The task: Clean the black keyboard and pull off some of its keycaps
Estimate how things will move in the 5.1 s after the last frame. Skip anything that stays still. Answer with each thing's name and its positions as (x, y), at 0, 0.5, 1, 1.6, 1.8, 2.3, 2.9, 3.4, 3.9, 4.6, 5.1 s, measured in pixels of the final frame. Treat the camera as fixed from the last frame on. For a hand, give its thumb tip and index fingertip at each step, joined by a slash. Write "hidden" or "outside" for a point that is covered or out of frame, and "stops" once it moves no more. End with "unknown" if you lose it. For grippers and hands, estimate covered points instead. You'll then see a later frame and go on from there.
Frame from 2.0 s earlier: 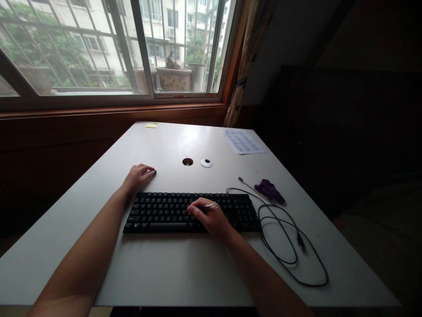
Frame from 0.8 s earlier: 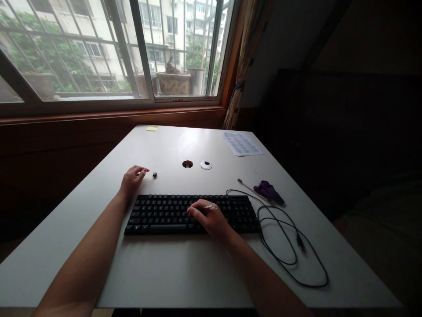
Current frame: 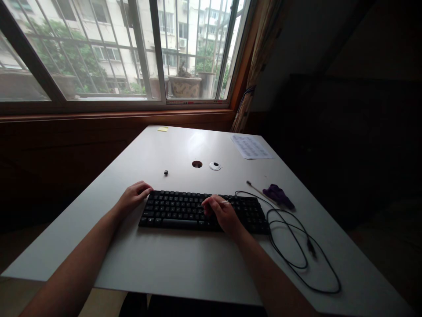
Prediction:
wire keycap puller with black handle: (218, 203) (205, 191) (165, 177) (166, 179) (169, 182) (174, 184) (176, 182) (176, 182) (176, 181) (180, 183) (171, 188)
left hand: (152, 189)/(152, 192) (153, 192)/(153, 193) (152, 193)/(153, 193) (153, 192)/(153, 193) (152, 192)/(153, 193) (152, 192)/(153, 193) (153, 192)/(155, 192) (159, 193)/(162, 188) (156, 192)/(157, 189) stops
right hand: (210, 198)/(204, 207) (196, 188)/(196, 193) (158, 179)/(163, 182) (159, 182)/(162, 184) (161, 184)/(165, 187) (165, 185)/(170, 190) (167, 181)/(170, 186) (166, 181)/(168, 184) (167, 181)/(169, 183) (173, 176)/(169, 181) (160, 189)/(159, 187)

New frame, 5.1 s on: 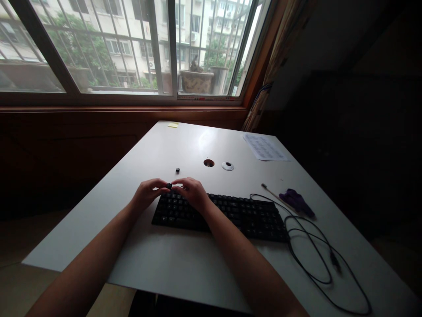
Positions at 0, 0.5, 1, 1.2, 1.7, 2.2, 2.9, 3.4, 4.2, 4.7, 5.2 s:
black keycap: (169, 186) (171, 185) (172, 185) (177, 179) (185, 172) (182, 171) stops
wire keycap puller with black handle: (184, 187) (185, 187) (185, 188) (187, 181) (188, 170) (184, 168) (185, 169) (185, 169) (186, 167) (209, 172) (262, 217)
right hand: (173, 188)/(172, 185) (174, 189)/(172, 185) (174, 189)/(173, 185) (179, 182)/(179, 178) (187, 173)/(187, 172) (183, 172)/(183, 170) (183, 172)/(183, 170) (182, 173)/(182, 169) (182, 172)/(182, 166) (207, 165)/(201, 173) (272, 198)/(253, 203)

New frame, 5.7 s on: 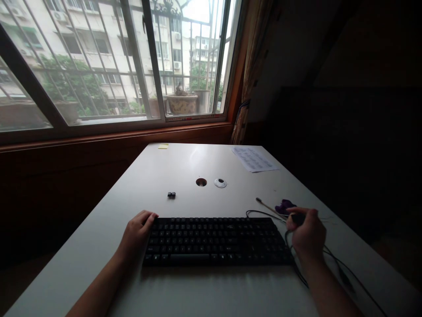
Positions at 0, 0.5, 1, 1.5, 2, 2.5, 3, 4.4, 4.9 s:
wire keycap puller with black handle: (274, 228) (287, 219) (278, 218) (189, 206) (178, 208) (174, 210) (180, 208) (182, 204) (182, 205)
left hand: (155, 216)/(157, 220) (153, 215)/(155, 218) (156, 216)/(157, 219) (158, 211)/(160, 213) (158, 213)/(161, 215) (159, 214)/(160, 217) (158, 214)/(161, 216) (160, 214)/(163, 217) (165, 223)/(172, 216)

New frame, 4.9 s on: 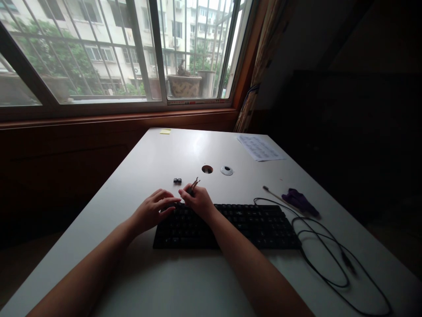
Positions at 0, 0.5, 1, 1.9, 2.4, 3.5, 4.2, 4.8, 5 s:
black keycap: hidden hidden hidden (173, 200) (172, 197) (174, 192) (175, 190) (190, 178) (197, 174)
wire keycap puller with black handle: (191, 191) (190, 191) (190, 190) (190, 190) (190, 189) (188, 192) (187, 191) (179, 192) (170, 184)
left hand: (172, 208)/(180, 201) (172, 208)/(179, 206) (170, 207)/(176, 205) (168, 204)/(173, 201) (167, 201)/(172, 198) (170, 198)/(171, 193) (173, 204)/(178, 202) (170, 196)/(173, 197) (163, 190)/(166, 189)
right hand: (180, 192)/(182, 197) (178, 193)/(181, 199) (180, 191)/(181, 197) (180, 190)/(182, 194) (180, 190)/(181, 195) (177, 195)/(176, 191) (178, 194)/(178, 190) (192, 182)/(191, 180) (199, 177)/(198, 176)

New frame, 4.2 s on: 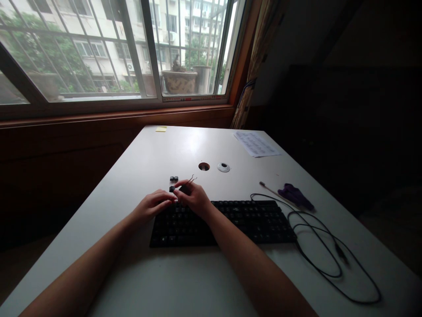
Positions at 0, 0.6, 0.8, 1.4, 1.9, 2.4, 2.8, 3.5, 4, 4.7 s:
black keycap: (171, 188) (186, 176) (193, 171) (186, 175) (181, 178) stops
wire keycap puller with black handle: (184, 188) (176, 190) (166, 182) (161, 191) (164, 196) stops
left hand: (170, 202)/(175, 200) (167, 195)/(169, 195) (160, 188)/(162, 188) (156, 192)/(160, 192) (160, 194)/(164, 194) stops
right hand: (175, 192)/(175, 188) (188, 180)/(188, 178) (195, 174)/(195, 173) (188, 176)/(188, 175) (185, 179)/(183, 178) (183, 180)/(182, 177) (182, 180)/(181, 178) (174, 182)/(173, 176) stops

